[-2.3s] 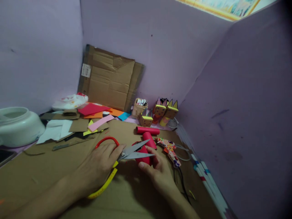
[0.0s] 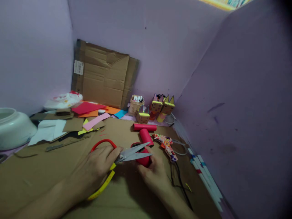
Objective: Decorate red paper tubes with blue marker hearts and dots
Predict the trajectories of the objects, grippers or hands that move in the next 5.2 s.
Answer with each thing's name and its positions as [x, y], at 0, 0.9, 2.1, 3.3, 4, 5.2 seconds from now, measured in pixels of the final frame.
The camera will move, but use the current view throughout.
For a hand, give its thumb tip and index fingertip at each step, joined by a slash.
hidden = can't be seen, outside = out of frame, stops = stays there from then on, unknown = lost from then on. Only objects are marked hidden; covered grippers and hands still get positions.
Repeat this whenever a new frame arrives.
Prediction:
scissors with red and yellow handles: [116, 159] [96, 138] [116, 160] [117, 164] hidden [89, 141]
short red paper tube: [142, 155] [142, 154] [145, 155] hidden [144, 154] [153, 152]
left hand: [109, 161]/[123, 152] [96, 140]/[97, 138] [108, 161]/[123, 155] [110, 161]/[121, 157] unknown
right hand: [135, 162]/[132, 149] [140, 155]/[137, 145] [132, 163]/[136, 157] unknown

